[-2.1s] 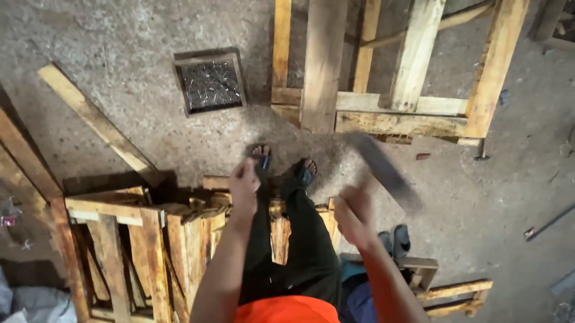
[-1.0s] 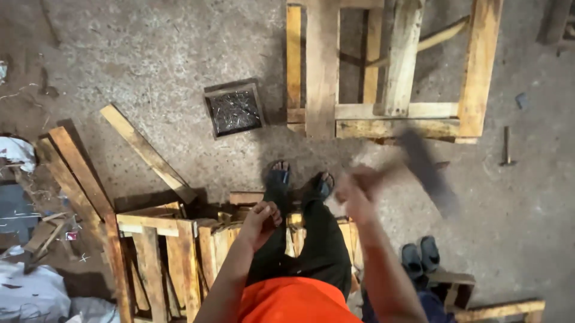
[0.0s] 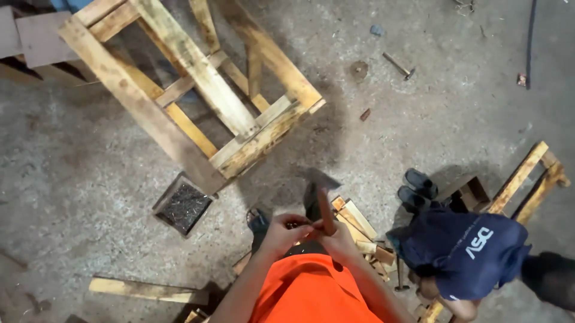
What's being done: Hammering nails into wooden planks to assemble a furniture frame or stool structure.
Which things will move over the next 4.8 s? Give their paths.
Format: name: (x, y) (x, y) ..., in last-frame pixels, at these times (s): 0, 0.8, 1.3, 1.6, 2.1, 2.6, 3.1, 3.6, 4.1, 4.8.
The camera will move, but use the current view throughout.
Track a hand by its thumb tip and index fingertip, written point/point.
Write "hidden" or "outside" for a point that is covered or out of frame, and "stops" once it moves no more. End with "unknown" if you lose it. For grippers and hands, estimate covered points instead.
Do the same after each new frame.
hammer with wooden handle: (324, 205) (372, 115) (347, 112) (354, 111) (331, 93) (320, 96) (312, 93) (317, 93) (312, 92) (335, 95)
handful of nails: (295, 225) (303, 104) (309, 103) (308, 104) (302, 107) hidden hidden hidden hidden hidden
left hand: (309, 228)/(308, 224) (311, 96)/(308, 95) (316, 98)/(314, 95) (315, 99)/(314, 96) (313, 101)/(306, 95) (318, 114)/(307, 85) (314, 112)/(303, 89) (306, 117)/(298, 92) (306, 115)/(298, 93) (305, 115)/(295, 98)
right hand: (311, 234)/(309, 231) (369, 134)/(369, 137) (349, 126)/(351, 128) (351, 125)/(353, 128) (325, 112)/(325, 102) (318, 115)/(316, 106) (312, 115)/(310, 106) (317, 113)/(314, 102) (315, 111)/(308, 103) (331, 108)/(330, 108)

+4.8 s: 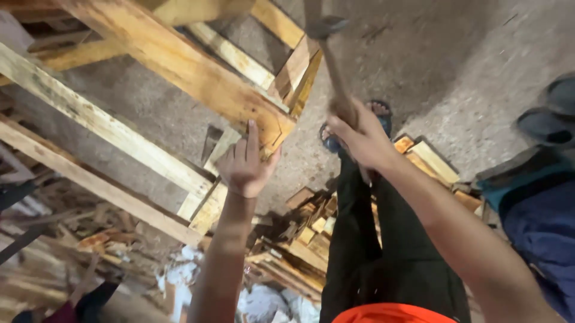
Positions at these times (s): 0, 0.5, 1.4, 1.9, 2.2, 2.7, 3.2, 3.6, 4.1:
hammer with wooden handle: (338, 81) (336, 130) (343, 164) outside (492, 162) outside (364, 141) (372, 157) (393, 156)
left hand: (278, 141)/(250, 119) (277, 138)/(251, 118) (287, 139)/(258, 113) (292, 141)/(265, 114) (293, 140)/(266, 113) (296, 138)/(268, 111) (321, 165)/(329, 155) (350, 186)/(363, 187) (295, 156)/(293, 150)
right hand: (324, 124)/(326, 116) (343, 153)/(355, 163) (349, 209)/(357, 216) (356, 234)/(362, 239) (369, 195)/(376, 198) (371, 202)/(372, 194) (351, 180)/(353, 167) (359, 195)/(360, 186) (373, 198)/(368, 188)

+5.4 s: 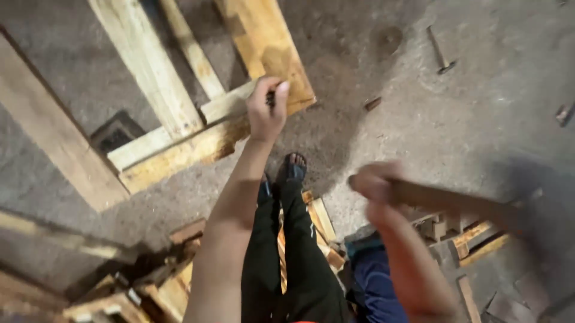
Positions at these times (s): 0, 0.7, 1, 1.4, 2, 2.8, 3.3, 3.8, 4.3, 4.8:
hammer with wooden handle: (467, 208) (522, 237) (364, 130) (351, 151) (356, 152) (349, 138) (326, 142) (454, 208) (415, 204) (321, 148)
handful of nails: (270, 99) (275, 97) (273, 97) (272, 101) (310, 175) (280, 111) (282, 115) (273, 108) (263, 97) (261, 100)
left hand: (290, 90)/(287, 88) (288, 83)/(283, 83) (286, 87)/(280, 85) (283, 87)/(278, 82) (323, 172)/(326, 174) (293, 108)/(293, 103) (295, 110)/(295, 103) (286, 104)/(287, 96) (274, 90)/(274, 85) (278, 89)/(274, 94)
right hand: (363, 180)/(362, 178) (342, 182)/(343, 185) (335, 186)/(331, 186) (328, 176)/(330, 180) (321, 184)/(322, 180) (336, 178)/(337, 179) (326, 178)/(328, 182) (346, 181)/(346, 181) (336, 179)/(336, 179) (331, 176)/(334, 171)

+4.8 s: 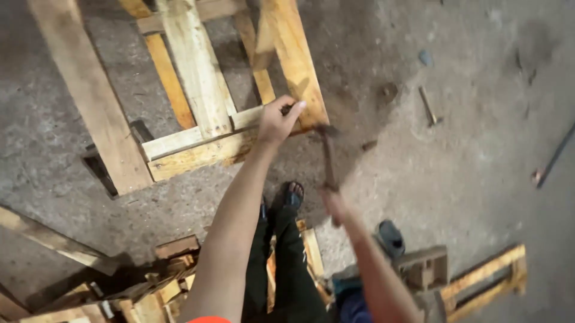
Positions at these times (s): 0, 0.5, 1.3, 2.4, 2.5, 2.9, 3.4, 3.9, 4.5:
hammer with wooden handle: (329, 163) (339, 170) (332, 172) (289, 166) (292, 179) (273, 181) (268, 189) (290, 199) (323, 223)
handful of nails: (286, 109) (306, 190) (215, 145) (228, 146) hidden hidden hidden hidden hidden
left hand: (302, 102)/(297, 106) (317, 181)/(319, 189) (237, 141)/(239, 136) (240, 147)/(239, 139) (240, 157)/(234, 131) (234, 160)/(225, 126) (231, 157)/(220, 125) (233, 158)/(222, 126) (233, 162)/(223, 129)
right hand: (336, 190)/(339, 187) (315, 200)/(315, 193) (308, 200)/(301, 196) (284, 198)/(290, 205) (288, 209)/(291, 214) (270, 201)/(280, 209) (266, 212)/(274, 217) (277, 204)/(280, 207) (287, 206)/(289, 208)

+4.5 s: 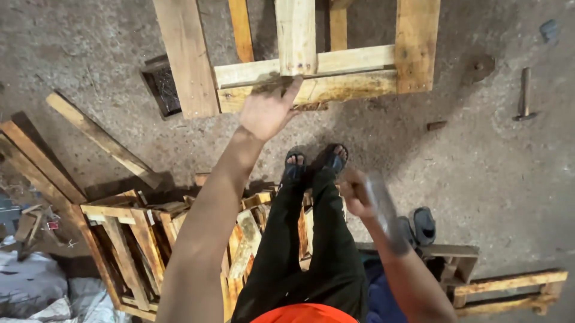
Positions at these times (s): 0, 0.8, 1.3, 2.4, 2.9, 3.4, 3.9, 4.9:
hammer with wooden handle: (377, 205) (344, 163) (348, 155) (336, 140) (346, 148) (353, 132) (357, 140) (430, 204)
left hand: (299, 116)/(298, 77) (299, 114)/(299, 77) (298, 108)/(300, 74) (269, 100)/(299, 72) (279, 98)/(289, 69) (289, 110)/(285, 74) (291, 108)/(287, 70) (293, 107)/(291, 74)
right hand: (342, 177)/(344, 179) (370, 158)/(380, 157) (352, 175)/(356, 176) (330, 149)/(340, 161) (361, 162)/(367, 158) (378, 115)/(389, 111) (381, 116)/(392, 111) (362, 179)/(363, 183)

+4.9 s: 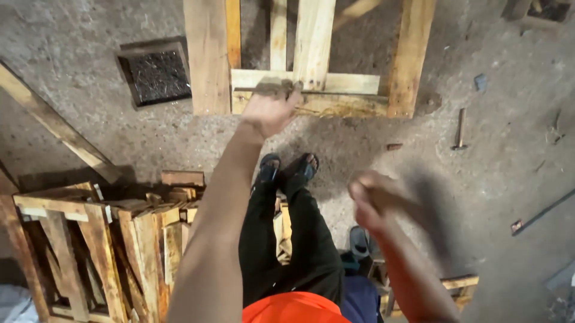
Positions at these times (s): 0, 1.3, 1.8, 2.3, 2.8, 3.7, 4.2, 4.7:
hammer with wooden handle: (413, 208) (351, 152) (363, 151) (362, 142) (335, 146) (360, 138) (473, 236) (331, 140)
handful of nails: hidden (317, 170) (305, 179) (288, 102) (290, 111) (244, 176) (261, 205) (266, 216)
left hand: (295, 114)/(297, 84) (330, 161)/(329, 157) (323, 180)/(322, 178) (300, 105)/(305, 99) (301, 108)/(305, 106) (238, 159)/(247, 166) (257, 203)/(263, 196) (267, 204)/(272, 205)
right hand: (358, 184)/(357, 188) (325, 176)/(324, 176) (332, 180)/(332, 177) (344, 171)/(338, 167) (328, 173)/(331, 181) (329, 176)/(328, 182) (337, 179)/(341, 185) (335, 167)/(338, 174)

